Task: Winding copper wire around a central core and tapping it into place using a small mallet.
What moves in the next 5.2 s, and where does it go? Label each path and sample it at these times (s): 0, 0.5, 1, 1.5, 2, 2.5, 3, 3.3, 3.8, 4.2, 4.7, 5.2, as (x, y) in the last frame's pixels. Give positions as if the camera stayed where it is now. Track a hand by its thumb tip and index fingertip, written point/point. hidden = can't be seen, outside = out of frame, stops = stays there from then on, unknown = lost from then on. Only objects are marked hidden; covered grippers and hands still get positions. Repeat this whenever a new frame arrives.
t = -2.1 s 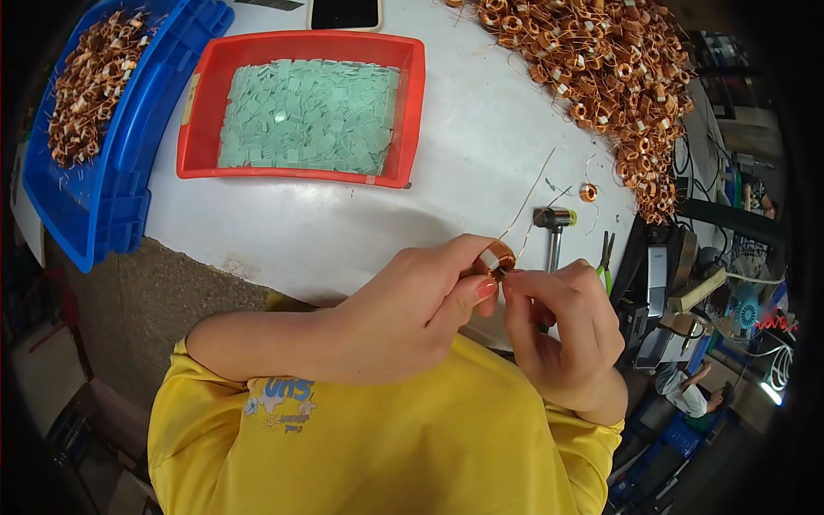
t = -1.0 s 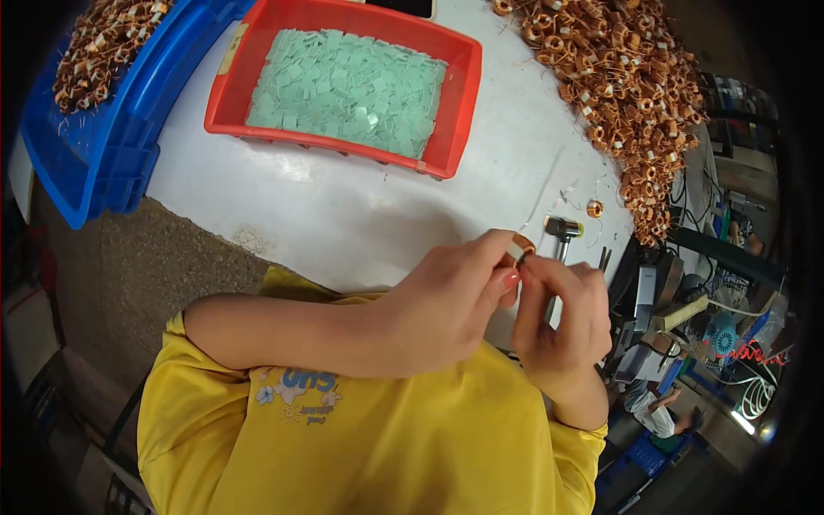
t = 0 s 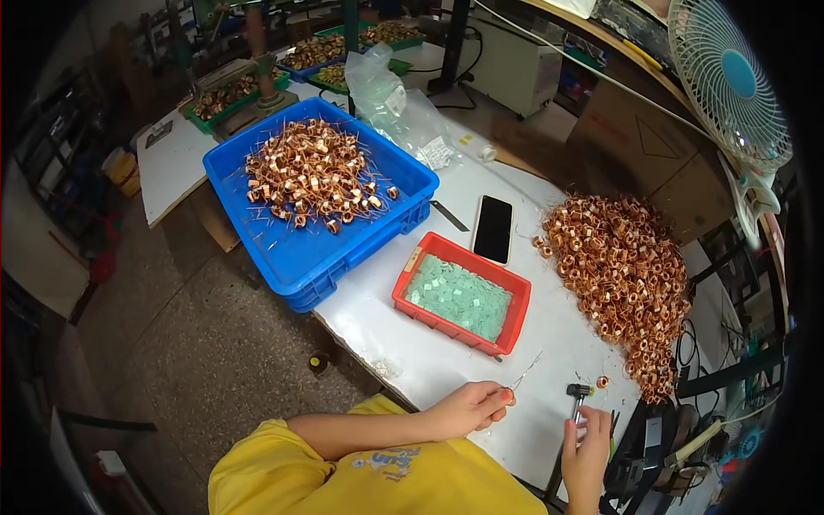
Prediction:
copper wire coil: (509, 395) (505, 431) (453, 412) (426, 417) (439, 415) (441, 417) (444, 412) (441, 413) (444, 412) (446, 412) (448, 412) (453, 414)
small mallet with black handle: (575, 415) (575, 415) (575, 415) (575, 415) (575, 415) (575, 415) (575, 415) (579, 420) (584, 427) (506, 437) (498, 438) (512, 441)
small pale green spacer: hidden hidden (523, 435) (480, 429) (445, 415) (444, 414) (444, 414) (443, 413) (447, 412) (448, 412) (452, 412) (456, 414)
left hand: (510, 398)/(513, 410) (501, 430)/(503, 442) (447, 420)/(464, 419) (412, 426)/(419, 422) (432, 426)/(433, 420) (436, 425)/(437, 429) (438, 422)/(441, 427) (434, 425)/(434, 424) (436, 427)/(438, 424) stops
right hand: (564, 435)/(575, 418) (513, 441)/(513, 430) (521, 439)/(523, 431) (484, 435)/(483, 429) (455, 421)/(451, 417) (453, 421)/(445, 417) (453, 416)/(443, 408) (500, 417)/(510, 393) (581, 442)/(594, 438) (506, 457)/(507, 464) (492, 457)/(503, 466) (501, 462)/(508, 469)

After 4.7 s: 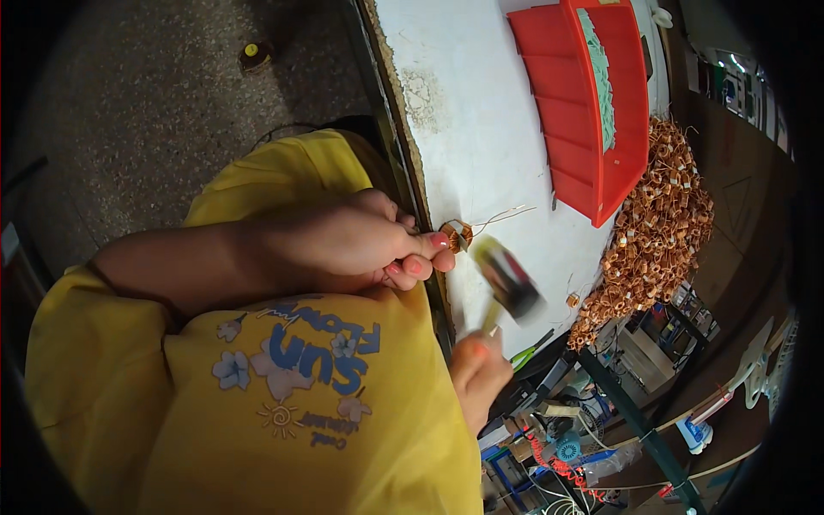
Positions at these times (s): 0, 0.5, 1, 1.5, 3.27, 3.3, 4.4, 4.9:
small mallet with black handle: (493, 315) (510, 333) (492, 322) (512, 316) (536, 319) stops
copper wire coil: (573, 300) (573, 300) (573, 300) (573, 300) (573, 300) (573, 300) (501, 360) (474, 383)
left hand: (425, 248)/(429, 249) (420, 250)/(421, 252) (431, 251)/(433, 255) (436, 249)/(431, 247) (488, 281)/(510, 277) (490, 279)/(511, 277) (506, 361)/(520, 342) (467, 386)/(479, 377)
right hand: (470, 338)/(462, 343) (476, 350)/(464, 350) (466, 336)/(464, 346) (492, 331)/(484, 338) (551, 301)/(554, 311) (557, 311)/(557, 321) (513, 379)/(562, 371) (506, 375)/(525, 373)

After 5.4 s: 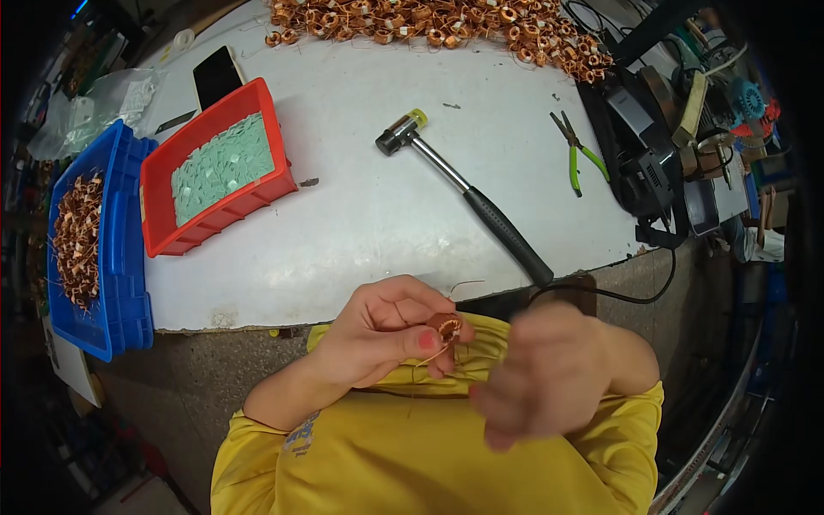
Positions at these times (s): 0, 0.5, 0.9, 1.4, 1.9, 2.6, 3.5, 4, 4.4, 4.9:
copper wire coil: (445, 327) (454, 362) (423, 296) (419, 290) (421, 307) (435, 334) (421, 315) (402, 313) (395, 281) (431, 304)
left hand: (442, 344)/(453, 318) (433, 372)/(451, 348) (409, 321)/(422, 276) (402, 313)/(411, 269) (401, 320)/(409, 280) (444, 351)/(423, 317) (438, 335)/(398, 310) (401, 314)/(385, 295) (403, 285)/(390, 257) (442, 313)/(441, 265)
right hand: (482, 414)/(480, 391) (437, 265)/(454, 299) (459, 337)/(470, 304) (431, 369)/(444, 360) (430, 381)/(440, 390) (461, 332)/(460, 303) (463, 301)/(464, 294) (457, 334)/(452, 333) (420, 337)/(419, 336) (438, 283)/(436, 289)

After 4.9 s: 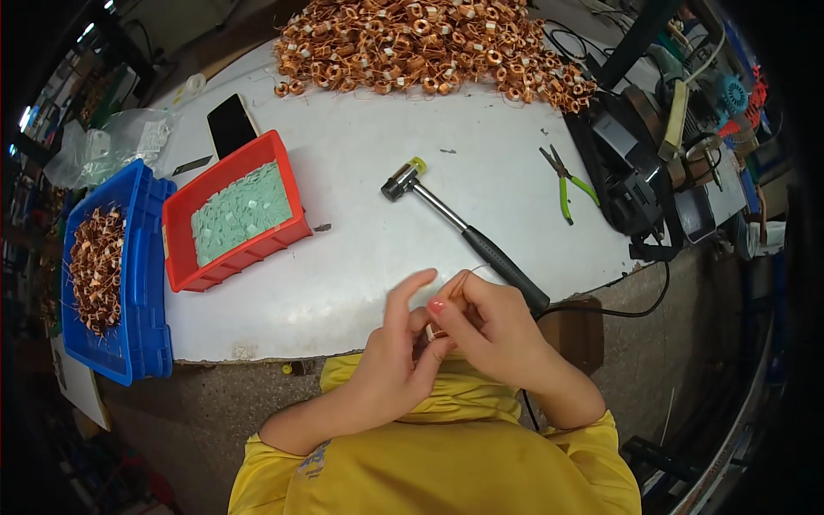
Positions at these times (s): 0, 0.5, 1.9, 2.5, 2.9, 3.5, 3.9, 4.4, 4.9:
copper wire coil: (435, 332) (451, 341) (295, 336) (308, 329) (342, 332) (371, 322) (398, 334) (437, 338) (444, 338)
bunch of pale green spacers: hidden hidden (247, 199) (367, 219) (383, 240) (377, 236) stops
left hand: (446, 340)/(442, 297) (445, 358)/(454, 351) (294, 338)/(318, 329) (308, 333)/(335, 323) (342, 331)/(369, 325) (371, 328)/(400, 314) (398, 345)/(426, 330) (435, 352)/(458, 338) (436, 360)/(455, 350)
right hand: (440, 313)/(438, 318) (534, 227)/(528, 247) (261, 197)/(252, 194) (376, 215)/(370, 208) (394, 231)/(388, 222) (417, 248)/(414, 239) (446, 311)/(448, 299) (462, 356)/(457, 343) (469, 363)/(449, 359)

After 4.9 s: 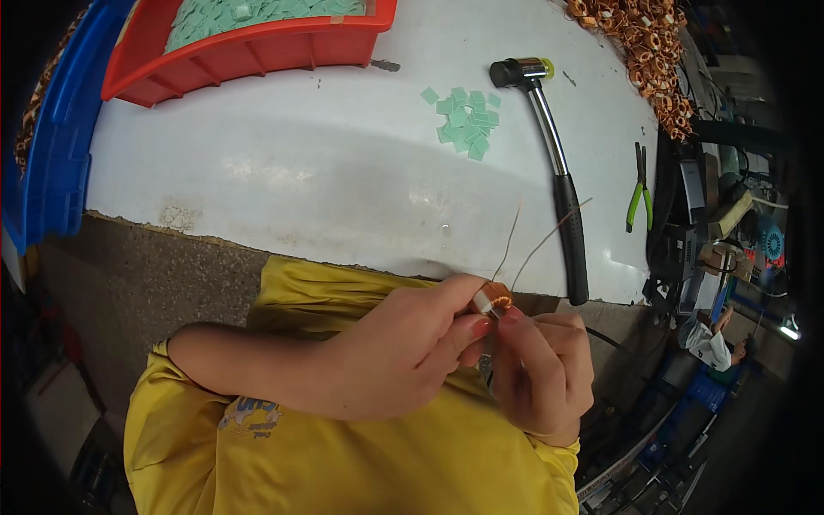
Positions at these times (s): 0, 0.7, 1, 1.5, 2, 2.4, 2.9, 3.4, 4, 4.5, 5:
small mallet with black handle: (559, 167) (559, 167) (559, 167) (559, 167) (674, 213) (632, 290) (563, 354) (577, 349) (560, 324) (569, 321) (625, 246)
copper wire coil: (493, 300) (503, 313) (508, 315) (480, 323) (456, 286) (439, 316) (434, 283) (481, 272) (480, 275) (488, 270) (478, 348)
small pale green spacer: (497, 314) (506, 328) (512, 333) (483, 329) (457, 324) (437, 321) (432, 287) (487, 275) hidden hidden hidden
left hand: (473, 326)/(498, 321) (475, 344)/(500, 322) (495, 349)/(516, 310) (489, 351)/(485, 332) (463, 309)/(463, 308) (435, 335)/(468, 330) (409, 302)/(423, 301) (463, 293)/(471, 293) (470, 290)/(484, 296) (477, 290)/(492, 298) (458, 363)/(431, 335)
right hand: (508, 344)/(508, 340) (512, 342)/(506, 335) (528, 355)/(555, 329) (568, 204)/(584, 172) (645, 232)/(637, 221) (613, 315)/(611, 305) (555, 369)/(559, 362) (556, 364)/(556, 365) (563, 341)/(563, 346) (567, 336)/(573, 336) (610, 275)/(596, 287)

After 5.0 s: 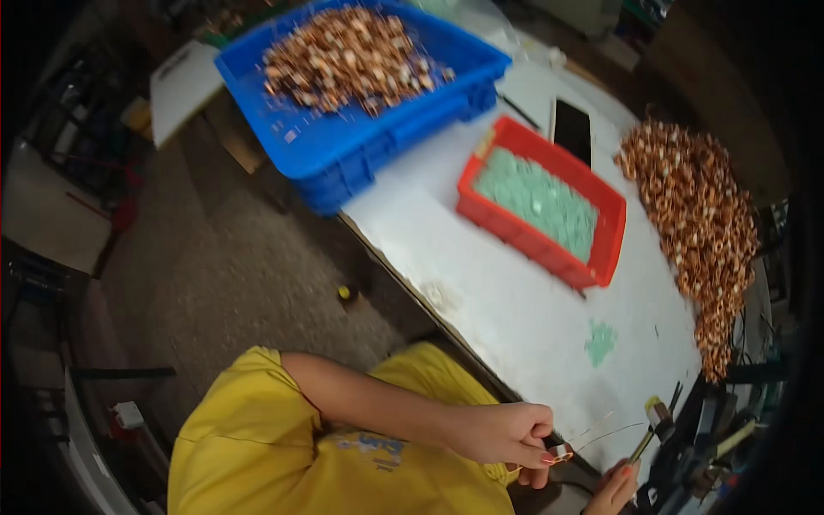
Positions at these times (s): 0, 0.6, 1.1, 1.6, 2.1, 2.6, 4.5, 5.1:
small mallet with black handle: (641, 447) (624, 427) (639, 404) (632, 402) stops
copper wire coil: hidden hidden hidden hidden hidden hidden (636, 397) (607, 399)
left hand: (546, 458)/(535, 441) (487, 98)/(487, 97) (561, 430)/(569, 423) (551, 412)/(562, 406) (552, 409)/(562, 404) (552, 397)/(556, 394) (611, 396)/(628, 365) (597, 405)/(614, 385)
right hand: (622, 466)/(608, 474) (621, 447)/(613, 455) (628, 431)/(630, 431) (656, 389)/(667, 392) (727, 288)/(732, 287) (726, 290)/(733, 288) (618, 415)/(655, 394) (627, 437)/(668, 422)

